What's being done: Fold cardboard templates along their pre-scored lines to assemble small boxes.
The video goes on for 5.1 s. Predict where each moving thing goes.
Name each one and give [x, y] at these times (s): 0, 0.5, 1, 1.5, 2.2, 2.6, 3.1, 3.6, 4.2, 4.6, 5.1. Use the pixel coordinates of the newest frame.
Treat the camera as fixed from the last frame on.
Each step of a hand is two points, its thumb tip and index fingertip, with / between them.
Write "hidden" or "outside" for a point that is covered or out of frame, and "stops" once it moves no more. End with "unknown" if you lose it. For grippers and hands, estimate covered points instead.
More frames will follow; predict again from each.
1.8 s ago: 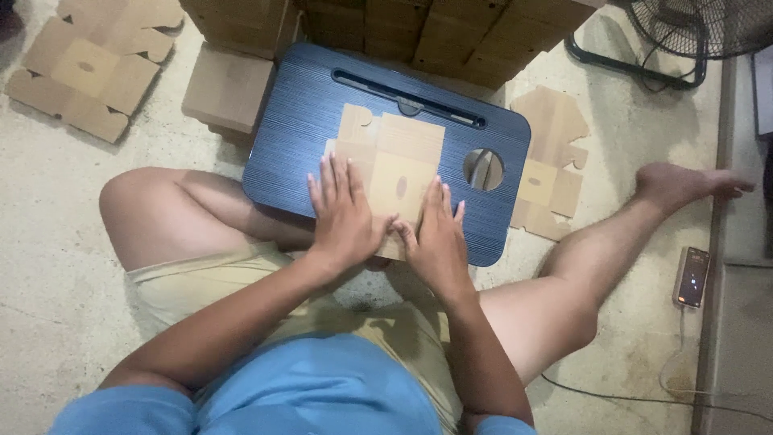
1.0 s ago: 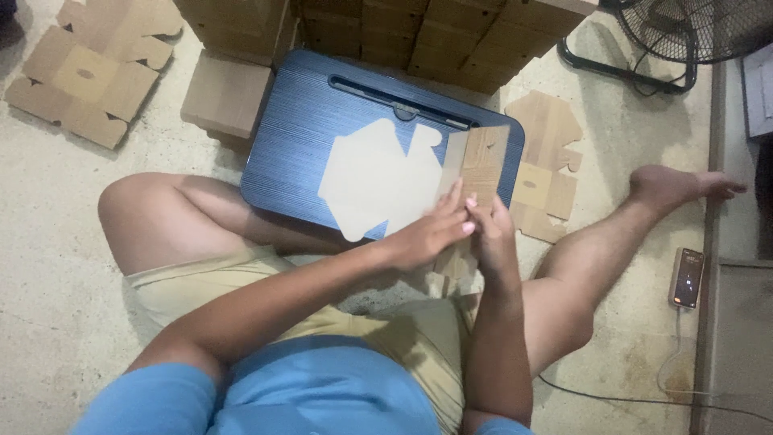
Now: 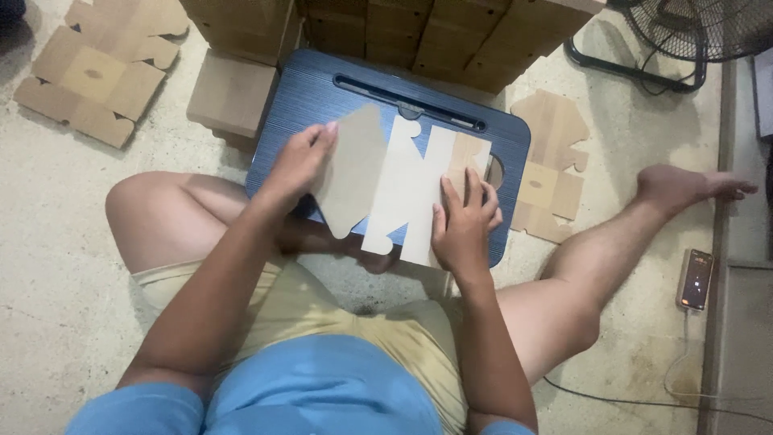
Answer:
wood-grain cardboard box template: [408, 187] [424, 193] [410, 191] [410, 188] [417, 192] [391, 192] [366, 174] [354, 185] stops
left hand: [345, 131]/[346, 137] [410, 217]/[409, 172] [401, 239]/[382, 183] [408, 279]/[390, 235] [425, 310]/[436, 276] [392, 268]/[363, 213] [413, 229]/[433, 206] [416, 216]/[431, 190] [424, 228]/[430, 183] [428, 233]/[433, 192] [428, 233]/[433, 193]
right hand: [440, 207]/[442, 181] [445, 224]/[447, 171] [408, 217]/[409, 183] [398, 230]/[428, 178] [474, 228]/[488, 185] [479, 227]/[503, 184] [458, 251]/[428, 206] [450, 278]/[430, 226] [431, 229]/[459, 174] [433, 201]/[488, 147] [429, 226]/[446, 194]

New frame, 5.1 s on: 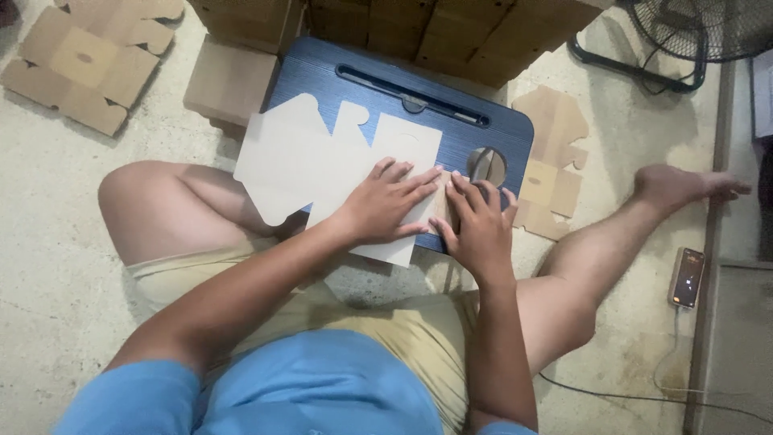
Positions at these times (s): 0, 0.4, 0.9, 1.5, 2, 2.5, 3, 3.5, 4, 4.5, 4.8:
wood-grain cardboard box template: [353, 175] [385, 184] [389, 187] [386, 186] [385, 185] [383, 185] [378, 186] stops
left hand: [430, 227]/[435, 187] [391, 209]/[401, 180] [398, 209]/[405, 182] [398, 207]/[411, 172] [391, 199]/[410, 173] [399, 210]/[409, 170] [352, 181]/[362, 167] [354, 182]/[358, 149] [353, 181]/[362, 158] [344, 175]/[362, 157] [334, 179]/[363, 157]
right hand: [430, 221]/[448, 189] [447, 198]/[470, 166] [438, 174]/[450, 118] [402, 219]/[426, 183] [428, 228]/[415, 197] [421, 220]/[424, 171] [379, 180]/[393, 125] [369, 137]/[382, 110] [341, 209]/[364, 167] [360, 209]/[369, 196] [367, 203]/[381, 161]

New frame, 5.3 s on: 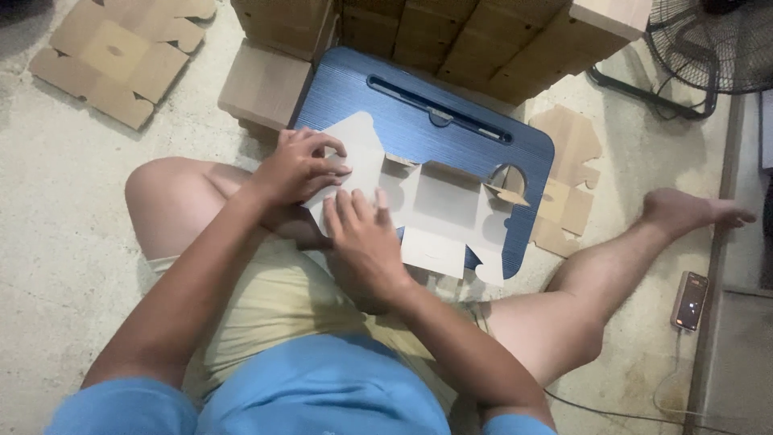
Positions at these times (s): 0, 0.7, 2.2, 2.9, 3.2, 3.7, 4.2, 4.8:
wood-grain cardboard box template: [405, 203] [405, 203] [388, 196] [400, 189] [399, 188] [395, 186] stops
left hand: [339, 182]/[344, 176] [334, 191]/[345, 161] [333, 181]/[337, 146] [426, 248]/[435, 236] [432, 228]/[428, 231] [430, 226]/[441, 227] [422, 229]/[429, 229] [410, 209]/[420, 212]
right hand: [340, 234]/[325, 201] [347, 204]/[357, 165] [395, 229]/[389, 174] [479, 255]/[479, 253] [465, 243]/[467, 243] [453, 226]/[456, 229] [450, 224]/[450, 230] [448, 217]/[451, 221]

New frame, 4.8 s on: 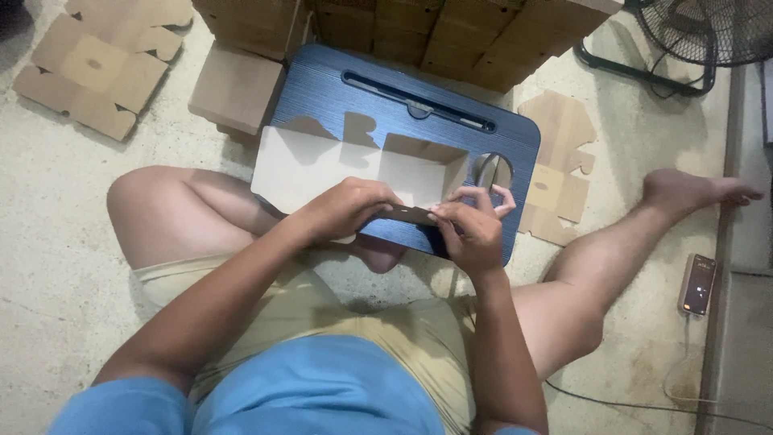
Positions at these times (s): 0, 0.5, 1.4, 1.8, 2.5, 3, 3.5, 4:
wood-grain cardboard box template: [372, 175] [374, 169] [384, 165] [390, 159] [418, 167] [418, 171] [427, 168] [427, 163]
left hand: [390, 204]/[401, 207] [359, 249]/[376, 195] [393, 208]/[392, 208] [400, 204]/[402, 207] [359, 169]/[382, 147] [383, 221]/[394, 201] [395, 201]/[394, 199] [393, 197]/[391, 194]
right hand: [428, 210]/[430, 214] [423, 212]/[426, 221] [424, 211]/[424, 220] [418, 212]/[423, 218] [434, 224]/[409, 221] [414, 205]/[413, 210] [419, 202]/[419, 201] [417, 190]/[419, 200]

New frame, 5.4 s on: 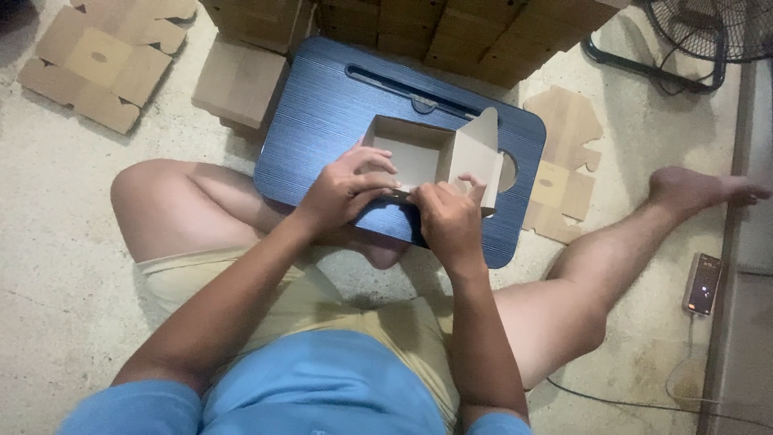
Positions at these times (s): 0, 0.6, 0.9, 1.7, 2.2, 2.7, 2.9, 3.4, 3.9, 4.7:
wood-grain cardboard box template: [429, 160] [430, 157] [427, 157] [400, 172] [427, 229] [432, 239] [420, 212] [410, 176] [405, 185] [420, 207]
left hand: [391, 191]/[394, 190] [400, 193]/[402, 181] [406, 200]/[411, 188] [379, 215]/[368, 134] [397, 275]/[427, 202] [398, 280]/[437, 201] [394, 257]/[415, 164] [372, 156]/[346, 124] [395, 238]/[391, 139] [413, 267]/[416, 164]
right hand: [414, 192]/[414, 200] [408, 191]/[413, 198] [412, 191]/[413, 197] [466, 209]/[501, 187] [444, 214]/[453, 214] [462, 243]/[441, 185] [483, 276]/[475, 177] [449, 207]/[463, 188] [449, 208]/[431, 195] [496, 270]/[464, 165]

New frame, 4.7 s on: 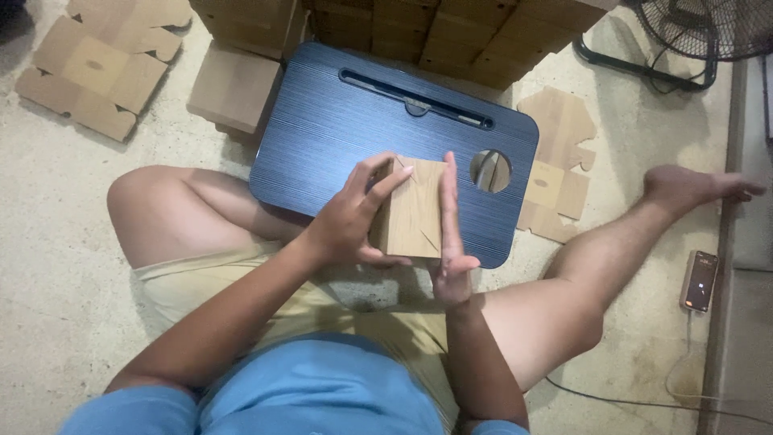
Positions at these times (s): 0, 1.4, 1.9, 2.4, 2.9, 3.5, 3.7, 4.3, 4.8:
wood-grain cardboard box template: [411, 208] [145, 55] [107, 53] stops
wood-grain cardboard box template: [557, 163] [557, 163] [557, 163] [557, 163] [481, 43] [472, 40] [460, 42] [484, 68] [557, 118]
left hand: [410, 269]/[411, 167] [317, 167]/[318, 181] [317, 173]/[321, 171] [296, 139]/[300, 139] [300, 115]/[308, 114] [289, 121]/[294, 121] [277, 126]/[282, 128] [304, 134]/[310, 136] [420, 223]/[419, 226]
right hand: [491, 271]/[457, 167] [241, 117]/[229, 61] [279, 107]/[278, 49] [547, 110]/[584, 100] [481, 94]/[529, 66] [505, 80]/[527, 57] [510, 60]/[516, 61] [536, 90]/[540, 95] [510, 186]/[515, 191]

